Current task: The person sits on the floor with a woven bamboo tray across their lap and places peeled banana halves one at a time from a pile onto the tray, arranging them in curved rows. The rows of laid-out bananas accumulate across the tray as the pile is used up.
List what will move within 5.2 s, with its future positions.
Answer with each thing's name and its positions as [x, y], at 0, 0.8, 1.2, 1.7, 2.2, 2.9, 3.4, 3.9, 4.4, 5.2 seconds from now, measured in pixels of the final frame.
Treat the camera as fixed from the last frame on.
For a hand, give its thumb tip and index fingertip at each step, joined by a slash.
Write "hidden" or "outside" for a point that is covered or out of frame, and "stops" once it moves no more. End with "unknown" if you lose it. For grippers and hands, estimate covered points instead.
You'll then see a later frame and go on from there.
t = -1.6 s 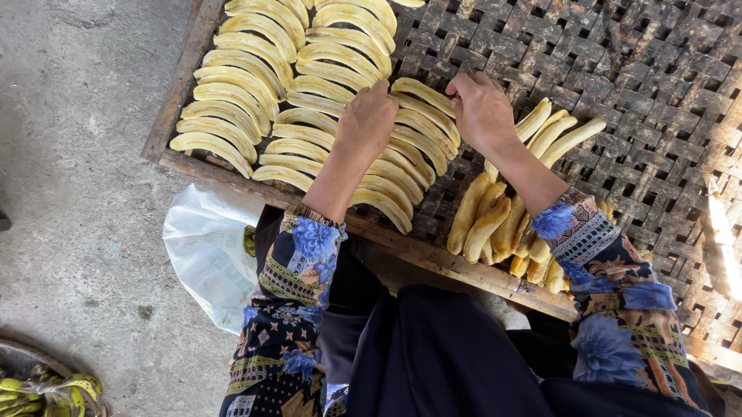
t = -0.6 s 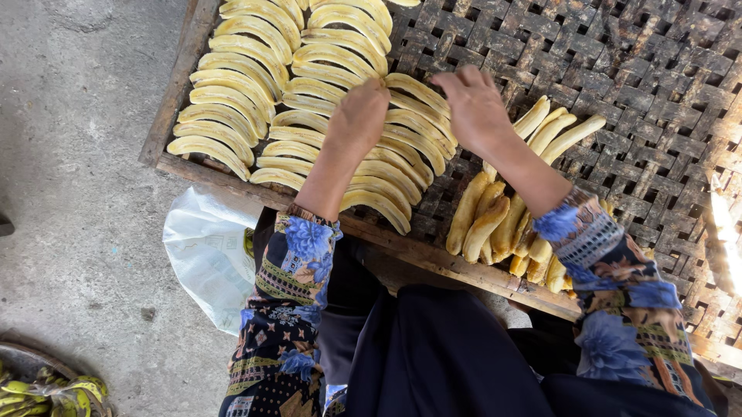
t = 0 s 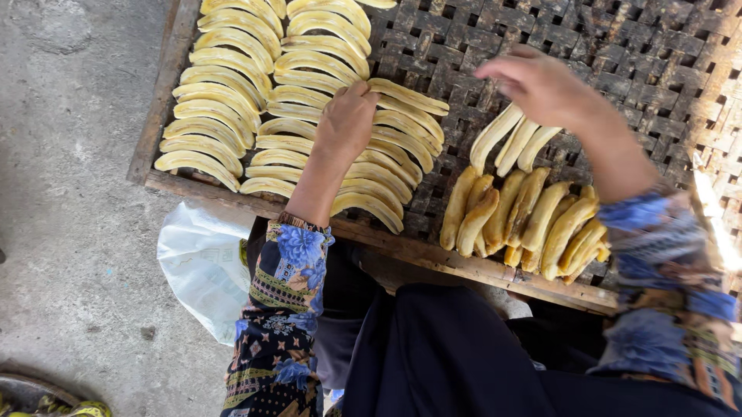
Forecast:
pale peeled split banana: [493, 133] [486, 110] [407, 56] [408, 74] [411, 72] [420, 61] [406, 61] [417, 66] stops
pale peeled split banana: [516, 142] [516, 142] [516, 142] [516, 142] [516, 142] [516, 142] [516, 142] [526, 140] [525, 151] [401, 32]
left hand: [365, 110]/[372, 103] [385, 128]/[380, 94] [372, 107]/[360, 78] [379, 118]/[368, 88] [384, 123]/[375, 93] [386, 122]/[379, 93] [386, 122]/[378, 93] [385, 123]/[377, 97] [384, 122]/[378, 99] [395, 130]/[387, 100]
right hand: [500, 90]/[481, 82] [483, 123]/[481, 112] [410, 73]/[407, 57] [424, 99]/[421, 77] [396, 73]/[401, 51] [445, 76]/[447, 69] [437, 77]/[432, 72] [528, 149]/[511, 113] [516, 167]/[506, 147] [421, 65]/[426, 37]

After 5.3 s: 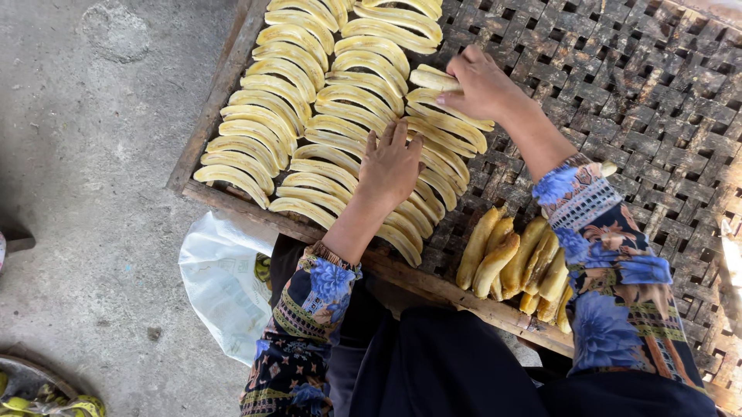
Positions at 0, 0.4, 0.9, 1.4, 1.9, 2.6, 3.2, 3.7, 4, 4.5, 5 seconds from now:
pale peeled split banana: [443, 81] [441, 78] [440, 79] [455, 55] [464, 71] [454, 74] [452, 72] [451, 72] [452, 69] [453, 75] [455, 78]
right hand: [438, 101]/[453, 74] [436, 90]/[434, 57] [445, 85]/[439, 63] [475, 48]/[480, 39] [492, 84]/[498, 78] [446, 77]/[424, 72] [419, 72]/[416, 62] [437, 69]/[434, 71] [453, 56]/[444, 58] [475, 64]/[469, 67] [531, 96]/[523, 93]

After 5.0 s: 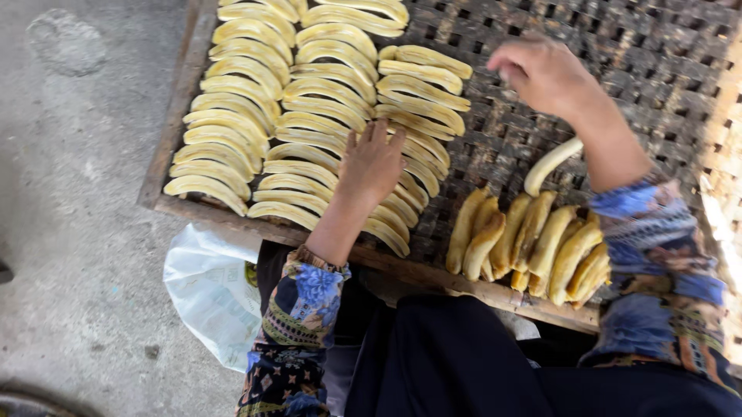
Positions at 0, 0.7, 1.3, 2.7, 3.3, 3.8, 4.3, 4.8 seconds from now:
long pale peeled split banana: [551, 161] [572, 141] [426, 32] [441, 34] stops
yellow peeled split banana: [482, 243] [482, 243] [482, 243] [482, 243] [482, 243] [482, 243] [477, 233] [506, 149]
left hand: [404, 160]/[399, 128] [391, 154]/[385, 123] [397, 157]/[391, 126] [398, 158]/[391, 128] [386, 157]/[381, 125] [384, 157]/[380, 125] [389, 152]/[382, 123] [392, 155]/[387, 124]
right hand: [505, 70]/[497, 68] [536, 151]/[535, 136] [423, 48]/[424, 24] [466, 40]/[470, 40] [542, 272]/[521, 229] [498, 262]/[478, 230] [472, 257]/[447, 252] [486, 125]/[479, 113]

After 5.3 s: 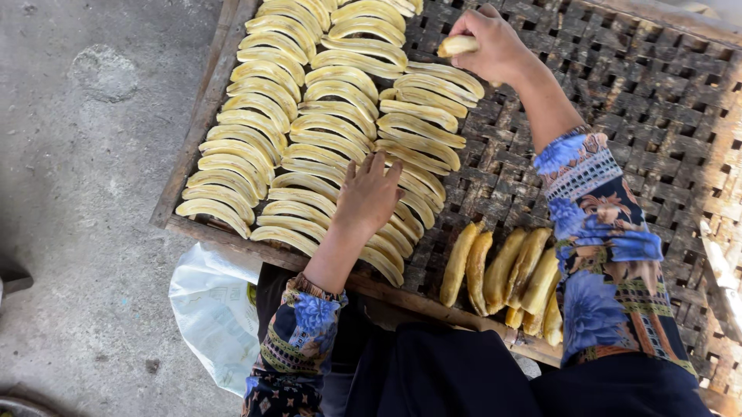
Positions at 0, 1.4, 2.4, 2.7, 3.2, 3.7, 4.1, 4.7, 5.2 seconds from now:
yellow peeled split banana: [470, 49] [441, 30] [446, 52] stops
left hand: [404, 193]/[396, 162] [410, 194]/[404, 163] [406, 193]/[402, 163] [405, 193]/[401, 161] [399, 190]/[394, 160] [397, 189]/[393, 159] [391, 188]/[388, 159] [389, 187]/[385, 158] [395, 190]/[391, 160]
right hand: [451, 62]/[454, 35] [453, 22]/[462, 17] [473, 170]/[467, 157] [465, 294]/[440, 276] [462, 274]/[443, 261] [532, 260]/[523, 227] [545, 305]/[525, 264] [542, 296]/[531, 256] [540, 271]/[537, 263]

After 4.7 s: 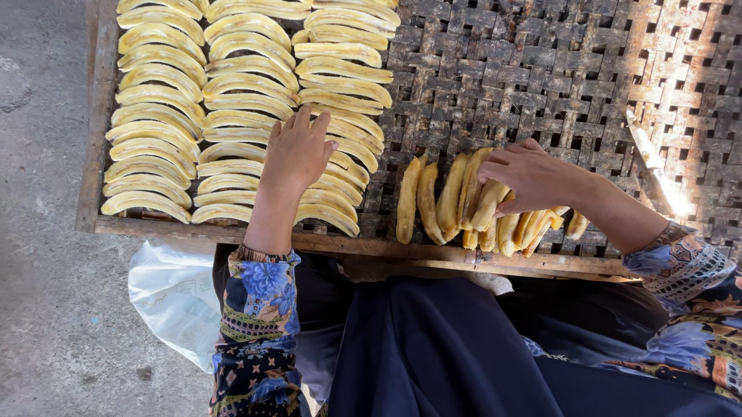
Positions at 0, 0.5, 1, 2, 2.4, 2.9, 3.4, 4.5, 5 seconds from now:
yellow peeled split banana: [490, 198] [484, 186] outside outside outside outside stops
golden peeled split banana: [509, 222] [509, 222] [509, 222] [509, 222] [509, 222] [509, 222] [509, 222] [519, 211] outside
left hand: [333, 142]/[323, 113] [340, 145]/[330, 114] [347, 148]/[334, 116] [352, 154]/[343, 121] [351, 154]/[344, 123] [351, 150]/[341, 121] [340, 151]/[332, 119] [337, 149]/[328, 118] [349, 148]/[337, 118]
right hand: [500, 217]/[485, 181] [492, 193]/[488, 186] outside outside outside outside [485, 199]/[462, 164] [509, 215]/[503, 205] outside

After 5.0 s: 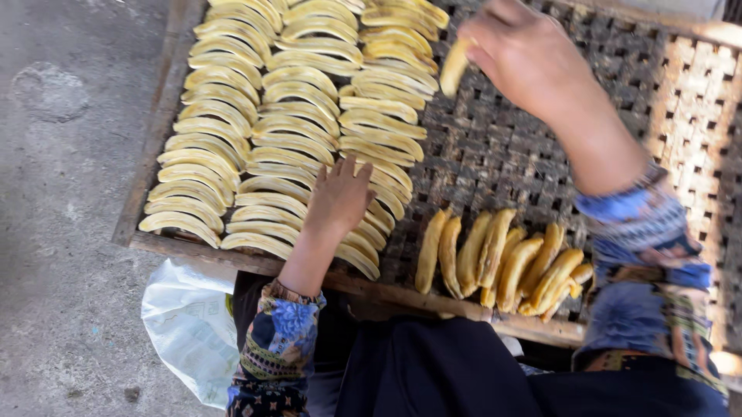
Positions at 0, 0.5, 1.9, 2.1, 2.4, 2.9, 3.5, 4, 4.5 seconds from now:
golden peeled split banana: [457, 63] outside hidden outside outside outside outside outside hidden
left hand: [374, 191]/[366, 162] [378, 199]/[372, 168] [379, 210]/[370, 174] [378, 208]/[370, 173] [362, 206]/[370, 175] [367, 208]/[372, 177] [368, 207]/[377, 177] [386, 217]/[379, 185] outside
right hand: [470, 55]/[473, 46] outside unknown

